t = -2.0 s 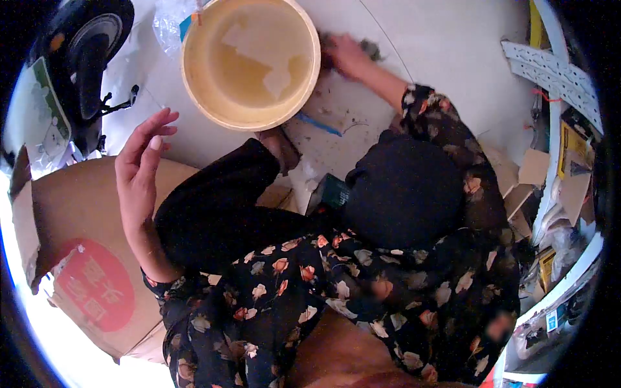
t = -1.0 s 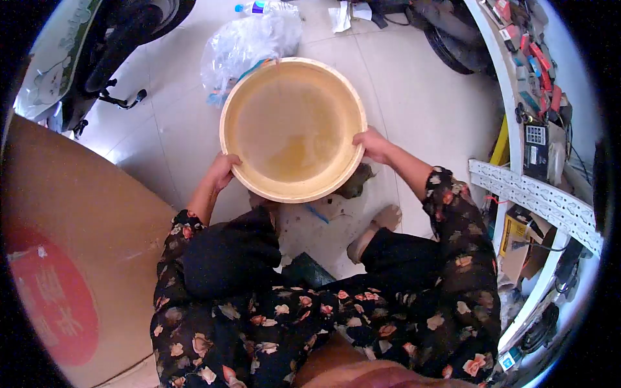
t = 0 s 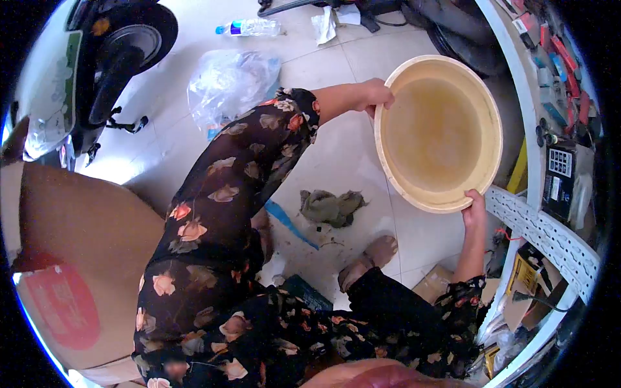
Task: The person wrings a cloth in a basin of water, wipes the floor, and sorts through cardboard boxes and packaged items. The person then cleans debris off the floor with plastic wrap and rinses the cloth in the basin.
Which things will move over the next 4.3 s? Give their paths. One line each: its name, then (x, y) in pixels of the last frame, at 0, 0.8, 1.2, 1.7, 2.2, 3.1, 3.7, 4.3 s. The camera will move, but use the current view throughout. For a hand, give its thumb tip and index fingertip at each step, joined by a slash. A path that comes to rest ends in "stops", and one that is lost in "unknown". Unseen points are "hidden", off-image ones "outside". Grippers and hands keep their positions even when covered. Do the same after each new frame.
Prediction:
yellow and orange plastic basin: (438, 134) (446, 128) (446, 128) (446, 133) (462, 193) stops
olive green cloth: (332, 208) (332, 208) (332, 208) (332, 208) (332, 208) (342, 192) (412, 200) (412, 200)
crumpled white paper: (324, 26) (326, 21) (357, 60) (342, 105) (328, 147) (247, 164) (300, 201) (320, 283)
left hand: (390, 106)/(393, 103) (330, 37)/(323, 33) (344, 80)/(349, 74) (326, 60)/(326, 48) (317, 159)/(322, 146) (247, 179)/(246, 170) (298, 204)/(295, 200) (316, 278)/(326, 277)
right hand: (468, 192)/(469, 181) (470, 188)/(471, 179) (471, 187)/(471, 179) (470, 188)/(470, 181) (469, 207)/(469, 203) (355, 203)/(351, 187) (331, 224)/(329, 209) (396, 236)/(397, 228)

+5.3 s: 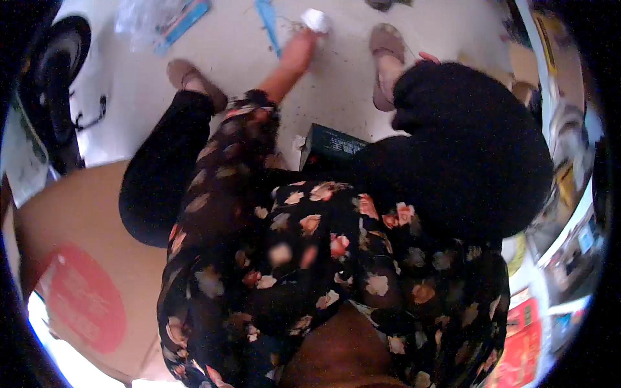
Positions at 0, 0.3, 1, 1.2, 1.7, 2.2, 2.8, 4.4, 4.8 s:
crumpled white paper: (314, 20) (354, 83) (395, 176) (403, 176) (385, 134) (400, 130) (350, 100) hidden (325, 29)
left hand: (315, 40)/(318, 34) outside (352, 36)/(352, 31) (353, 53)/(352, 46) (359, 57)/(359, 52) (362, 51)/(362, 45) (354, 30)/(353, 23) unknown
right hand: (427, 54)/(429, 45) (456, 39)/(466, 17) (398, 175)/(402, 178) (405, 175)/(409, 175) (388, 137)/(389, 136) (399, 130)/(405, 128) (349, 98)/(353, 96) outside (383, 97)/outside

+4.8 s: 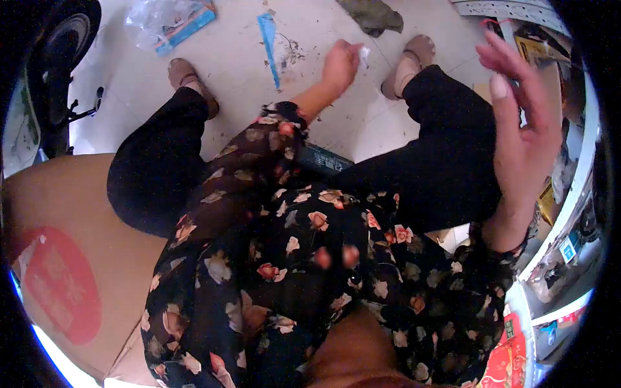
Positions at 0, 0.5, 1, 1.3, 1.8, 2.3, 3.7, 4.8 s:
crumpled white paper: (363, 54) (354, 79) (348, 139) (314, 82) (288, 123) (272, 22) (283, 38) (153, 56)
blue plastic strip: (269, 46) (269, 46) (269, 46) (269, 46) (269, 46) (265, 9) (288, 34) (160, 60)
clear plastic bag with blue edge: (170, 22) (170, 22) (170, 22) (170, 22) (170, 22) (170, 22) (170, 22) (185, 18)
left hand: (365, 53)/(367, 47) (352, 82)/(354, 77) (344, 139)/(348, 135) (305, 88)/(313, 85) (286, 129)/(289, 127) (264, 32)/(269, 27) (276, 48)/(276, 38) (159, 54)/(158, 50)
right hand: (507, 89)/(502, 48) (465, 103)/(457, 57) (464, 109)/(450, 67) (461, 111)/(445, 64) (452, 129)/(437, 69) (455, 136)/(438, 72) (452, 139)/(431, 74) (193, 23)/(182, 16)

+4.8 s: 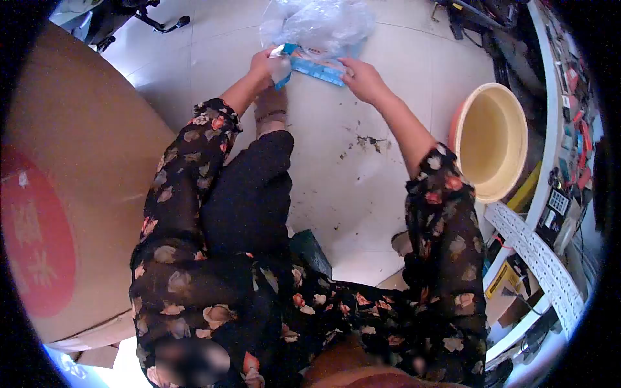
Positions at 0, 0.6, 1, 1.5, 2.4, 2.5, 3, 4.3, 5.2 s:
crumpled white paper: (278, 53) (274, 29) (230, 6) outside (308, 40) (308, 40) hidden hidden hidden
blue plastic strip: (284, 68) (264, 62) (220, 50) (248, 53) (251, 71) (251, 71) hidden (252, 106) (249, 106)
clear plastic bag with blue edge: (320, 34) (333, 31) (320, 25) (313, 37) (330, 48) (329, 48) (295, 52) (277, 73) (281, 81)
piece of clear plastic wrap: hidden hidden (396, 50) (385, 54) (391, 58) (389, 58) (410, 57) (433, 112) (380, 125)
left hand: (286, 60)/(287, 53) (278, 32)/(287, 30) (231, 9)/(237, 2) (249, 4)/outside (296, 25)/(299, 21) (298, 31)/(299, 23) (268, 36)/(264, 30) (243, 56)/(240, 53) (255, 52)/(262, 50)
right hand: (343, 78)/(339, 60) (347, 70)/(347, 65) (397, 57)/(397, 47) (387, 62)/(377, 54) (389, 60)/(380, 54) (390, 59)/(381, 54) (363, 66)/(352, 53) (427, 120)/(439, 109) (369, 139)/(379, 122)

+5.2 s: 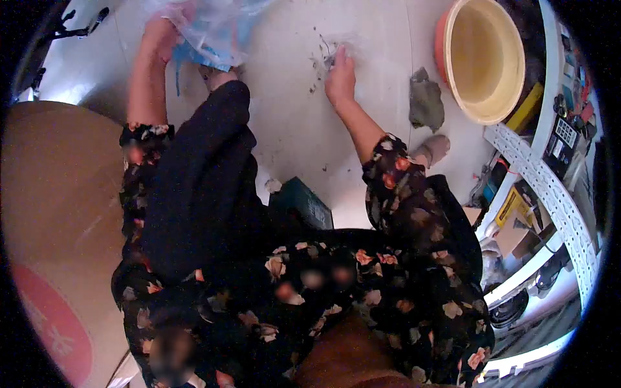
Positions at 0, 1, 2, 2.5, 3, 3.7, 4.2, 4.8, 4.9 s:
clear plastic bag with blue edge: (213, 29) (218, 19) (215, 38) (215, 40) (217, 37) (218, 27) (226, 8) (200, 28) (203, 29)
piece of clear plastic wrap: (343, 48) (303, 43) (354, 59) (327, 55) (322, 61) (321, 61) (202, 77) (212, 0) outside
left hand: (175, 10)/(184, 6) (168, 1)/outside (179, 1)/(190, 0) (180, 6)/(190, 4) (182, 9)/(193, 4) outside outside outside outside
right hand: (333, 66)/(342, 45) (310, 58)/(295, 51) (358, 70)/(354, 45) (329, 81)/(319, 48) (316, 82)/(309, 66) (321, 76)/(315, 68) (195, 57)/(190, 51) (195, 12)/outside (201, 21)/(203, 4)

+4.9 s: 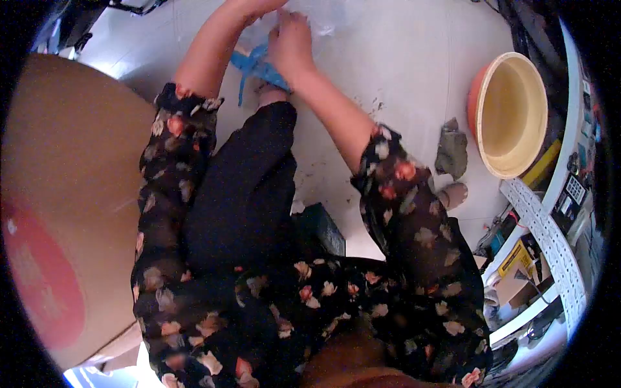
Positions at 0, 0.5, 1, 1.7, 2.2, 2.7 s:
blue plastic strip: (244, 78) (257, 68) (265, 68) (262, 68) stops
clear plastic bag with blue edge: (272, 44) (282, 53) (293, 54) (287, 55) stops
piece of clear plastic wrap: (293, 19) (417, 104) (379, 91) (361, 81) (377, 108) (359, 112)
right hand: (272, 35)/(277, 19) (418, 104)/(420, 90) (376, 105)/(371, 88) (366, 94)/(352, 83) (381, 105)/(366, 94) (367, 127)/(354, 111)

